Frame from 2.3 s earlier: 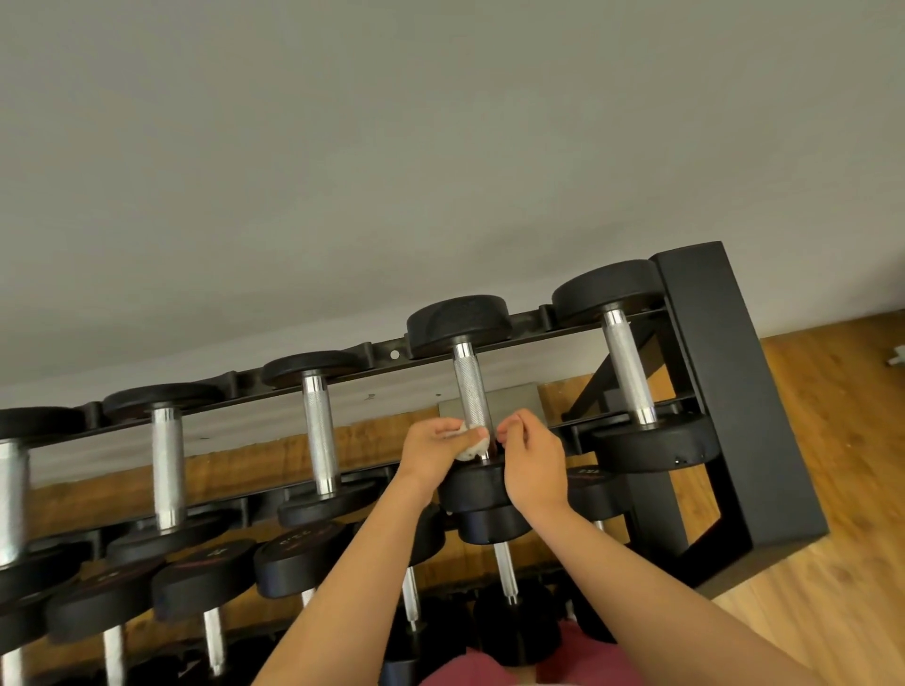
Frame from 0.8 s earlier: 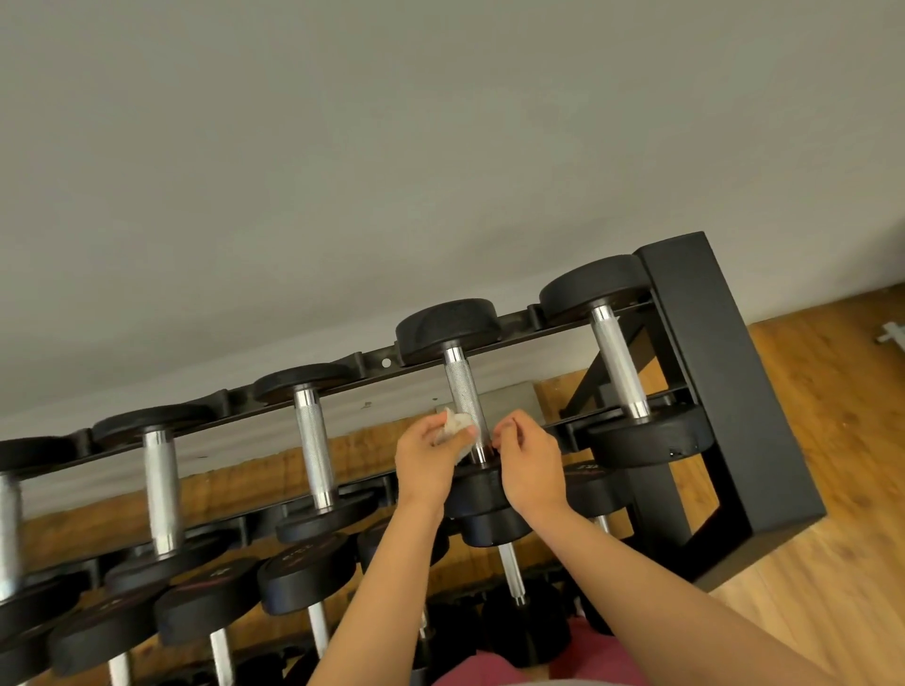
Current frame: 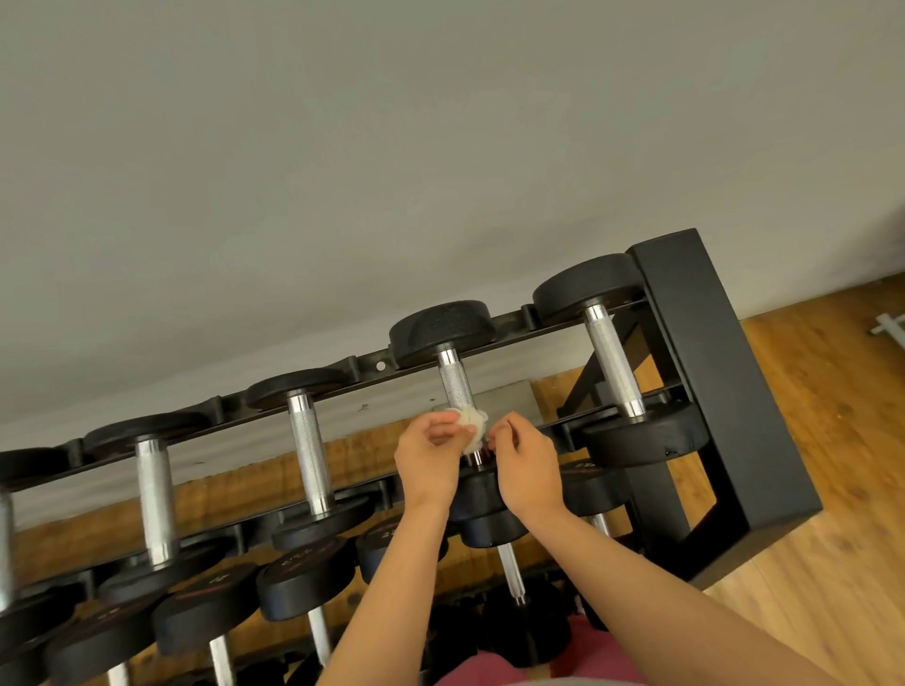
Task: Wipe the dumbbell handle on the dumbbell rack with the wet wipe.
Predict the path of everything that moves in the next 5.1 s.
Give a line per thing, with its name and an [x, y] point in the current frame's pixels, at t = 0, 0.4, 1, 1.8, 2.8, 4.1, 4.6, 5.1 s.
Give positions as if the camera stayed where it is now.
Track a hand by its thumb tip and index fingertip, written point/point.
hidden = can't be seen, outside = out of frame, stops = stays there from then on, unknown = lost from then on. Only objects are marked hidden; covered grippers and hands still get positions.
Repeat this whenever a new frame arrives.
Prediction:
white wet wipe: [471, 426] [465, 420] [452, 422] [447, 389] [440, 364] [445, 360] [446, 374] [460, 413]
left hand: [469, 427]/[460, 417] [475, 420]/[457, 415] [467, 420]/[457, 436] [463, 386]/[456, 397] [460, 349]/[443, 362] [453, 356]/[447, 367] [451, 368]/[441, 371] [463, 416]/[453, 423]

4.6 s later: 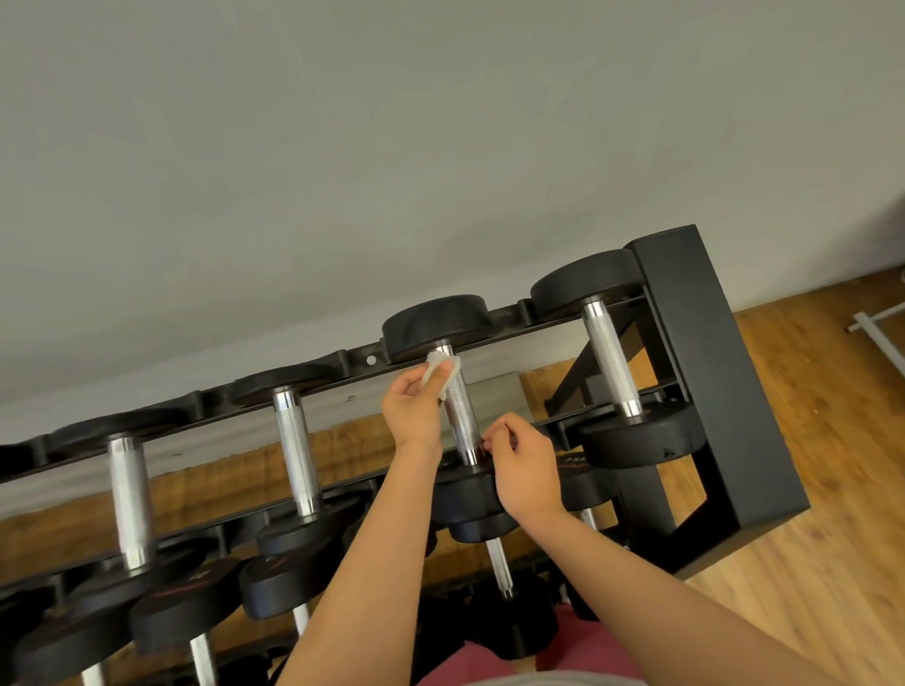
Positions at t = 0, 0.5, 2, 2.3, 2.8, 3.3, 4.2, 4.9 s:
white wet wipe: [441, 371] [455, 411] [641, 439] [694, 424] [649, 429] [676, 319] [653, 317] [606, 317]
left hand: [446, 365]/[436, 367] [458, 414]/[448, 422] [616, 462]/[606, 425] [605, 454]/[606, 423] [592, 414]/[607, 422] [633, 390]/[638, 391] [625, 392]/[636, 400] [625, 392]/[636, 402]
right hand: [498, 427]/[487, 446] [501, 428]/[487, 445] [654, 460]/[637, 440] [709, 437]/[693, 422] [667, 452]/[645, 427] [692, 334]/[671, 315] [658, 316]/[649, 310] [612, 313]/[602, 307]

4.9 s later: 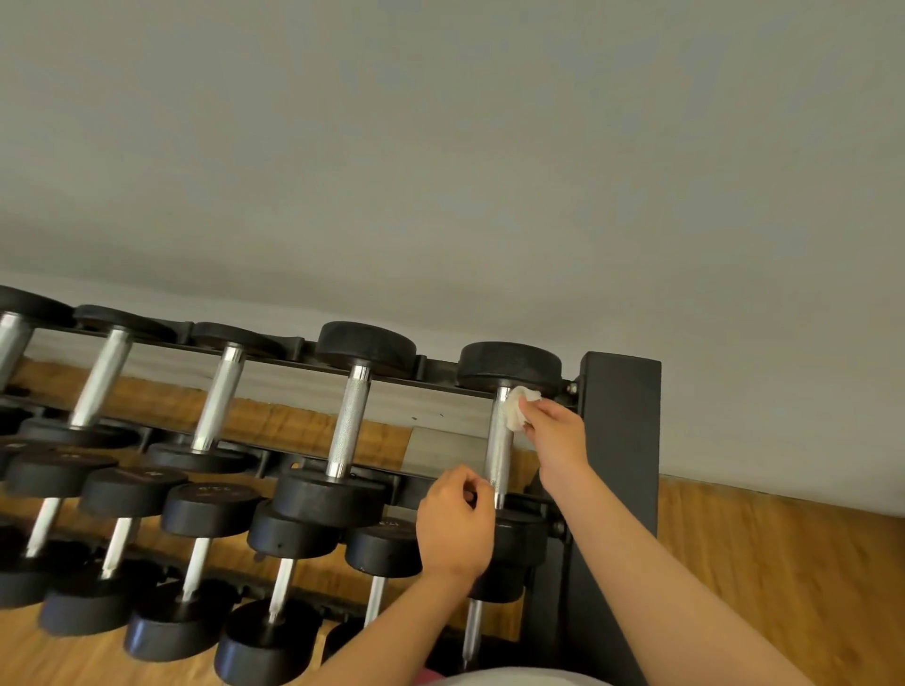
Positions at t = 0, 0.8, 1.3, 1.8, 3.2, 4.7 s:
white wet wipe: [519, 407] [520, 408] [520, 411] [518, 413] [513, 421] [515, 428]
right hand: [520, 405]/[524, 398] [520, 407]/[518, 401] [518, 396]/[519, 401] [519, 404]/[518, 405] [513, 397]/[512, 411] [499, 432]/[497, 434]

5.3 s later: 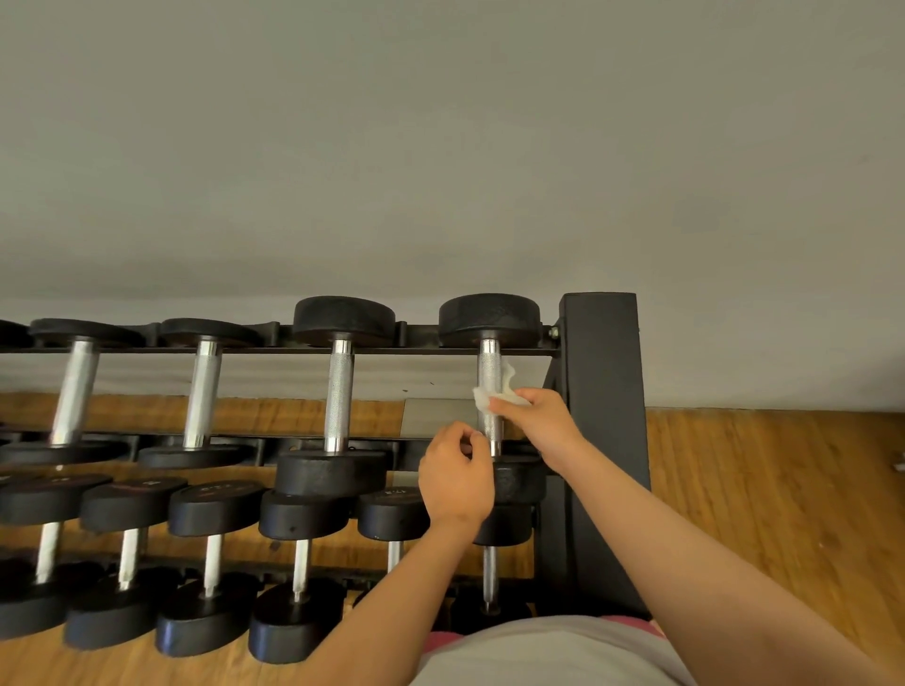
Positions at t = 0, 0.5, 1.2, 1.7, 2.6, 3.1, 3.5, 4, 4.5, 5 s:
white wet wipe: [498, 395] [503, 399] [504, 421] [504, 433] [494, 361] [458, 386] [465, 399] [472, 352] [480, 348] [481, 349]
left hand: [471, 433]/[482, 450] [471, 432]/[482, 450] [487, 441]/[485, 445] [472, 441]/[478, 455] [472, 441]/[481, 455] [459, 398]/[433, 364] [455, 397]/[458, 388] [463, 355]/[470, 348] [479, 355]/[475, 345] [483, 353]/[475, 348]
right hand: [490, 397]/[497, 411] [493, 406]/[506, 427] [492, 429]/[498, 440] [493, 448]/[507, 458] [489, 354]/[497, 347] [468, 391]/[456, 381] [477, 395]/[473, 384] [514, 406]/[503, 418] [521, 408]/[507, 425] [521, 410]/[507, 426]

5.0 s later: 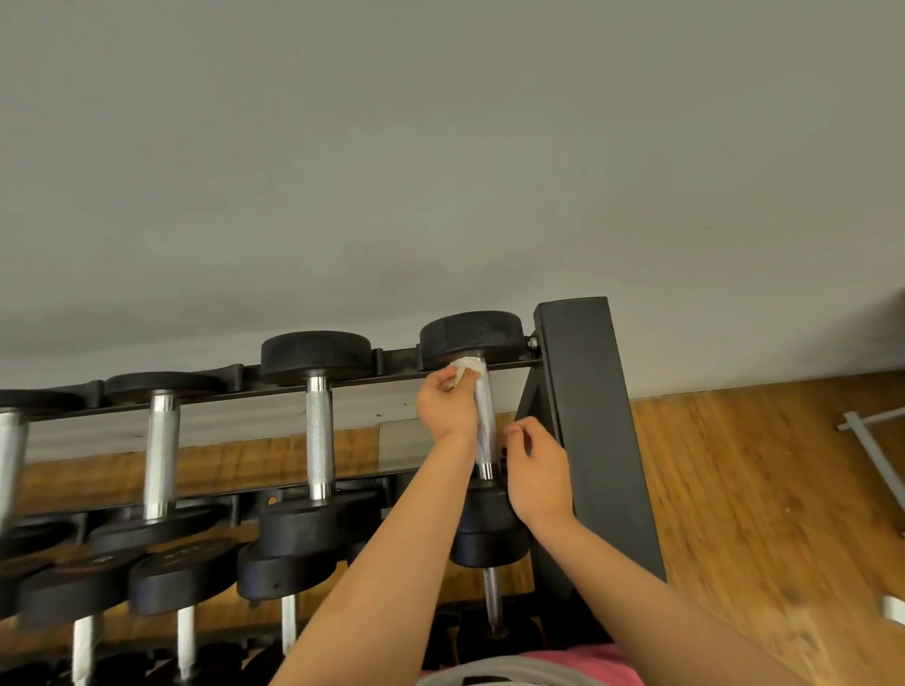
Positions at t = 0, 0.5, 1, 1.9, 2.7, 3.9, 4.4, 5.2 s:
white wet wipe: [465, 369] [468, 369] [465, 370] [464, 368] [469, 385] [464, 391] [469, 404] [472, 428]
left hand: [467, 373]/[459, 369] [468, 375]/[453, 367] [471, 366]/[459, 366] [480, 371]/[472, 375] [478, 388]/[476, 392] [473, 392]/[476, 408] [477, 407]/[478, 418] [485, 436]/[477, 445]

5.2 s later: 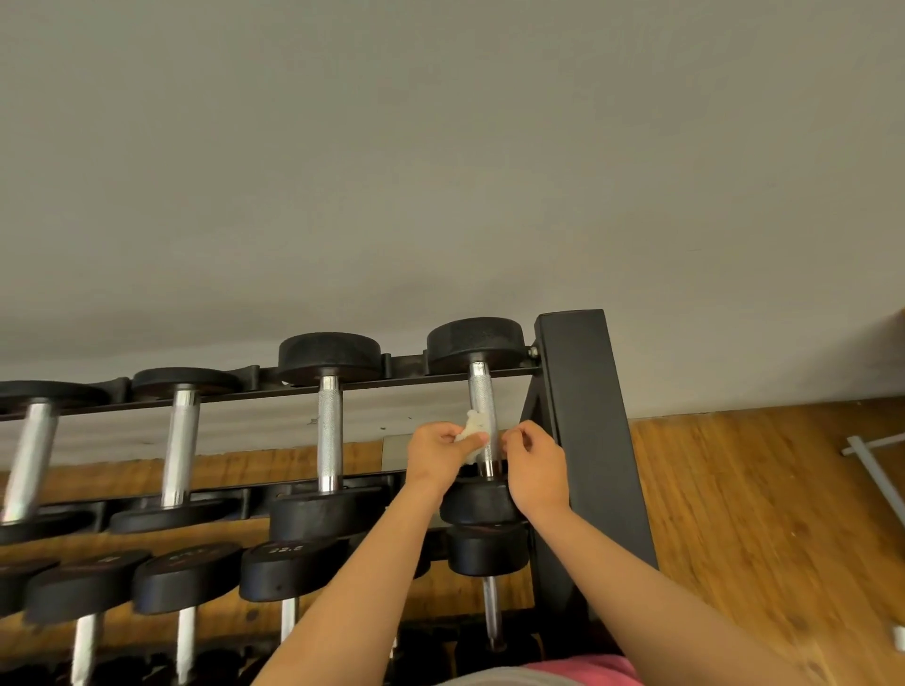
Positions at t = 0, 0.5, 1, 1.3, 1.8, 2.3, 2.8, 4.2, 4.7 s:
white wet wipe: [474, 429] [478, 449] [477, 447] [467, 386] [476, 419] [419, 479] [356, 598] outside outside
left hand: [486, 435]/[478, 445] [495, 469]/[483, 464] [491, 462]/[477, 472] [479, 390]/[480, 399] [493, 429]/[481, 434] [424, 482]/[421, 494] [355, 604]/[357, 600] outside outside
right hand: [515, 432]/[503, 449] [515, 432]/[504, 451] [515, 432]/[505, 451] [515, 432]/[503, 450] [515, 433]/[505, 453] [514, 461]/[507, 466] [485, 630]/[497, 576] outside/[148, 661] outside/[57, 652]

